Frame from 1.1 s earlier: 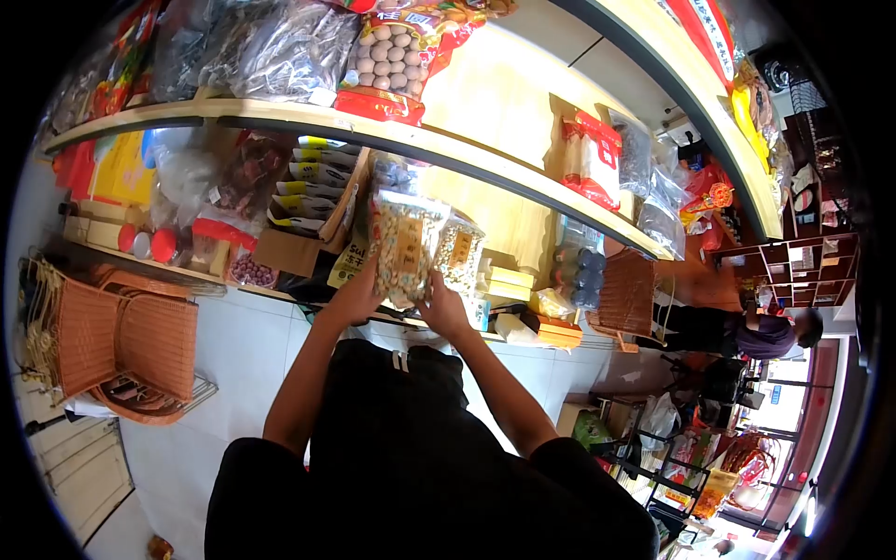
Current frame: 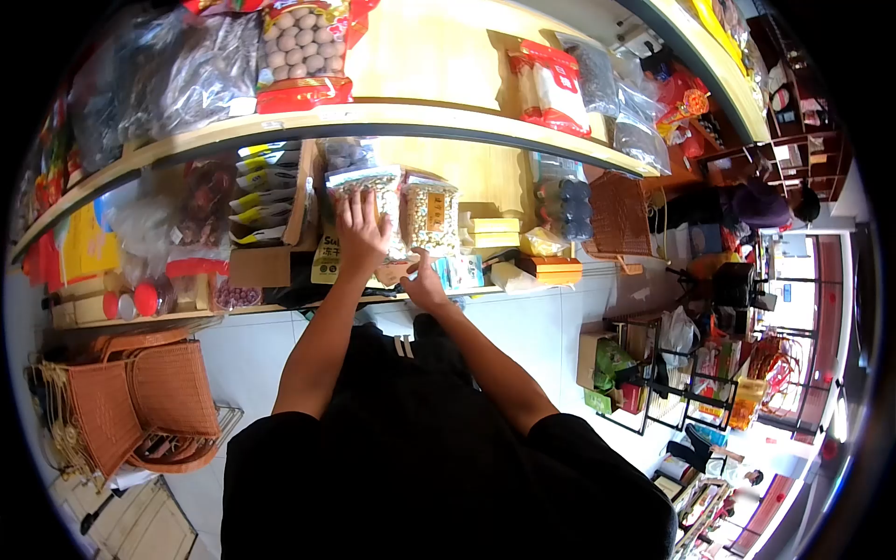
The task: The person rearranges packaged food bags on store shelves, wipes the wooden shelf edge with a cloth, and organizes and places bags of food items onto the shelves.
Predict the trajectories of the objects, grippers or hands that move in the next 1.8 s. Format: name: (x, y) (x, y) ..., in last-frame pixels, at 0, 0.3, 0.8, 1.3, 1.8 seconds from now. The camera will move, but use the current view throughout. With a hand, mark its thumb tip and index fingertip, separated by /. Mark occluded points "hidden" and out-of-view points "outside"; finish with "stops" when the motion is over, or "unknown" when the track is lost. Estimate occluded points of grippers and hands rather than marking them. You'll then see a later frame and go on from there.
clear bag of pale seeds with orange label: (367, 214) (369, 212) (419, 202) (443, 212) (441, 216)
left hand: (386, 214)/(370, 189) (367, 228)/(346, 215) (411, 226)/(392, 201) (434, 227)/(415, 202) (421, 228)/(403, 231)
right hand: (402, 278)/(415, 248) (395, 273)/(408, 243) (429, 258)/(443, 241) (456, 254)/(463, 241) (469, 256)/(461, 242)

